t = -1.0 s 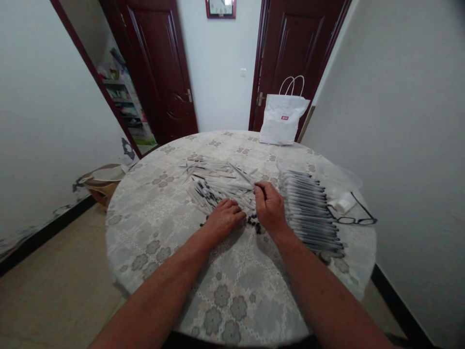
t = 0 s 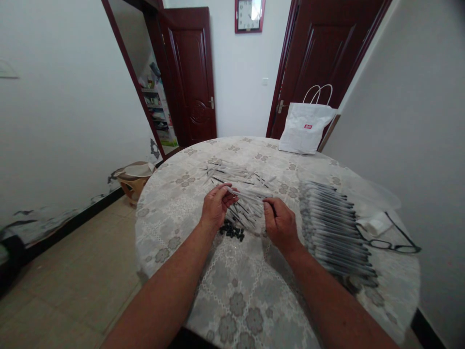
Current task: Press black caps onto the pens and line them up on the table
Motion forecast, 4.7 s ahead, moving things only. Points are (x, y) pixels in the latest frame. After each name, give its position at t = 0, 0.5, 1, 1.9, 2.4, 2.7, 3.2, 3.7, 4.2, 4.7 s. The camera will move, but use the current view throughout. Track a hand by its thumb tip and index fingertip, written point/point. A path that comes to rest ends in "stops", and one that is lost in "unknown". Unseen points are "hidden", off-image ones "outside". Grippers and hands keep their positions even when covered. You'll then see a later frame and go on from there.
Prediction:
clear pen with black tip: (248, 196) (244, 199) (244, 202) (320, 194) (319, 200) hidden hidden hidden hidden hidden
clear pen with black tip: hidden hidden hidden hidden hidden hidden (248, 203) (241, 199) (228, 192) (226, 192)
thin black ink refill: hidden hidden hidden hidden hidden hidden hidden hidden (247, 217) (249, 192)
left hand: (228, 188)/(230, 186) (229, 186)/(229, 186) (231, 186)/(230, 185) (221, 184)/(225, 188) (217, 184)/(222, 188) (212, 185)/(218, 187) (213, 184)/(219, 188) (244, 199)/(245, 196) (224, 185)/(223, 190) (222, 185)/(222, 190)
right hand: (267, 205)/(262, 203) (256, 211)/(252, 207) (255, 207)/(254, 212) (334, 198)/(329, 196) (337, 204)/(331, 203) (294, 206)/(290, 205) (258, 209)/(261, 209) (252, 206)/(252, 206) (252, 220)/(258, 221) (266, 197)/(270, 210)

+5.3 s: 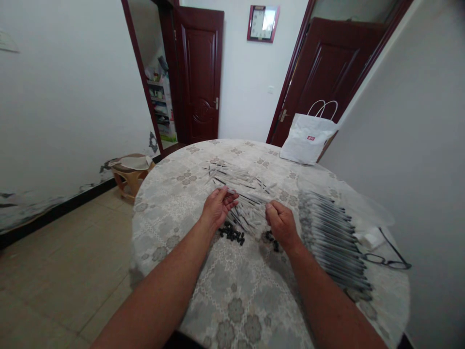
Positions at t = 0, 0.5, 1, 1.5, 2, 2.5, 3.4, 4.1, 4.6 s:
clear pen with black tip: (229, 193) (234, 195) (239, 199) (233, 193) (232, 194) (236, 198) (243, 199) stops
small black pen tip cap: hidden hidden hidden hidden (241, 233) (256, 208) (255, 204) (253, 206) (258, 204)
left hand: (228, 186)/(227, 192) (235, 189)/(233, 193) (237, 193)/(237, 196) (230, 188)/(231, 191) (233, 189)/(233, 192) (238, 192)/(236, 195) (248, 199)/(245, 199) stops
right hand: (268, 205)/(270, 219) (264, 206)/(267, 218) (254, 216)/(256, 219) (251, 237)/(245, 235) (246, 237)/(243, 237) (254, 212)/(255, 210) (256, 207)/(257, 205) (256, 209)/(256, 206) (261, 206)/(257, 208)

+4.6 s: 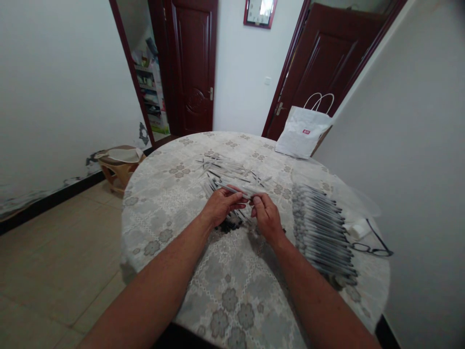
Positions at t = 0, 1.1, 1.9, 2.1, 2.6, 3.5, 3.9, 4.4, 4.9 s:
clear pen with black tip: (238, 193) (236, 195) (237, 195) (242, 192) (266, 187) (259, 193) (255, 195) (246, 196) (246, 197)
left hand: (243, 195)/(242, 194) (244, 195)/(242, 196) (245, 196)/(244, 197) (247, 201)/(248, 201) (246, 217)/(246, 218) (238, 189)/(240, 192) (238, 188)/(239, 191) (234, 183)/(234, 185) (237, 186)/(236, 188)
right hand: (255, 199)/(251, 202) (251, 203)/(251, 201) (251, 202)/(250, 208) (254, 199)/(252, 201) (278, 202)/(275, 198) (282, 204)/(278, 198) (272, 207)/(268, 203) (259, 213)/(255, 206) (259, 213)/(254, 207)

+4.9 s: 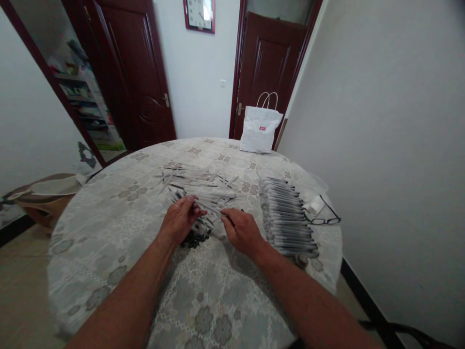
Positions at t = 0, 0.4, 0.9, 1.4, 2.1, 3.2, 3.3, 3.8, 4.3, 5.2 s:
clear pen with black tip: (209, 207) (210, 210) (269, 193) (274, 189) hidden hidden hidden hidden hidden hidden
clear pen with black tip: hidden hidden hidden hidden (219, 197) (201, 210) (182, 200) (176, 202) (186, 201) (191, 200)
thin black ink refill: hidden hidden hidden hidden hidden hidden hidden (217, 222) (213, 205) (215, 201)
left hand: (195, 197)/(196, 199) (196, 198)/(200, 200) (187, 196)/(190, 198) (181, 195)/(184, 197) (174, 195)/(178, 197) (200, 202)/(200, 207) (185, 195)/(187, 201) (173, 196)/(176, 201) (188, 195)/(190, 200) (189, 195)/(190, 199)
right hand: (223, 219)/(218, 214) (219, 221)/(218, 222) (270, 196)/(267, 195) (287, 192)/(284, 191) (232, 199)/(227, 195) (215, 222)/(215, 218) (218, 228)/(221, 227) (228, 227)/(228, 229) (232, 207)/(226, 206) (234, 205)/(230, 202)

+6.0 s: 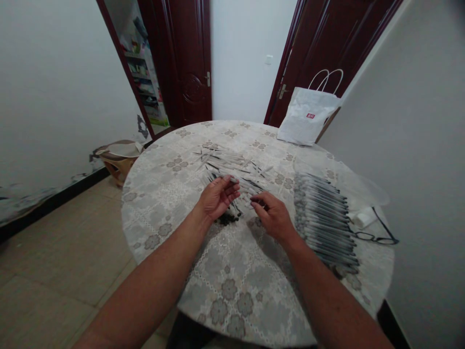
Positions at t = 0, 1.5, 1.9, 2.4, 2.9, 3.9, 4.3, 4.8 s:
clear pen with black tip: (232, 184) (238, 189) (241, 191) (240, 193) (240, 192) (241, 193) (241, 195) (247, 187)
left hand: (230, 176)/(231, 179) (247, 193)/(245, 192) (248, 194)/(246, 192) (250, 197)/(247, 195) (250, 197)/(247, 194) (250, 196)/(248, 194) (252, 198)/(250, 196) (248, 191)/(246, 189)
right hand: (252, 203)/(249, 201) (251, 198)/(249, 196) (252, 198)/(251, 195) (258, 198)/(254, 200) (257, 199)/(254, 201) (255, 201)/(254, 201) (255, 201)/(254, 203) (261, 195)/(258, 207)

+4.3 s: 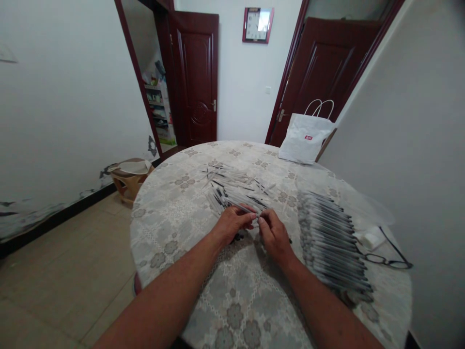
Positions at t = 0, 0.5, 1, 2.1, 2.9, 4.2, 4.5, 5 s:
clear pen with black tip: (247, 212) (253, 205) (250, 208) (273, 194) (247, 206) (252, 211) (299, 205) (319, 203)
left hand: (258, 216)/(255, 214) (254, 208)/(251, 207) (255, 212)/(254, 211) (252, 216)/(254, 214) (233, 194)/(231, 192) (251, 201)/(250, 200) (231, 195)/(230, 195) (221, 197)/(219, 198)
right hand: (261, 219)/(260, 221) (266, 213)/(264, 226) (264, 216)/(259, 214) (283, 209)/(279, 203) (260, 222)/(256, 217) (257, 220)/(254, 220) (305, 211)/(301, 209) (334, 212)/(328, 209)

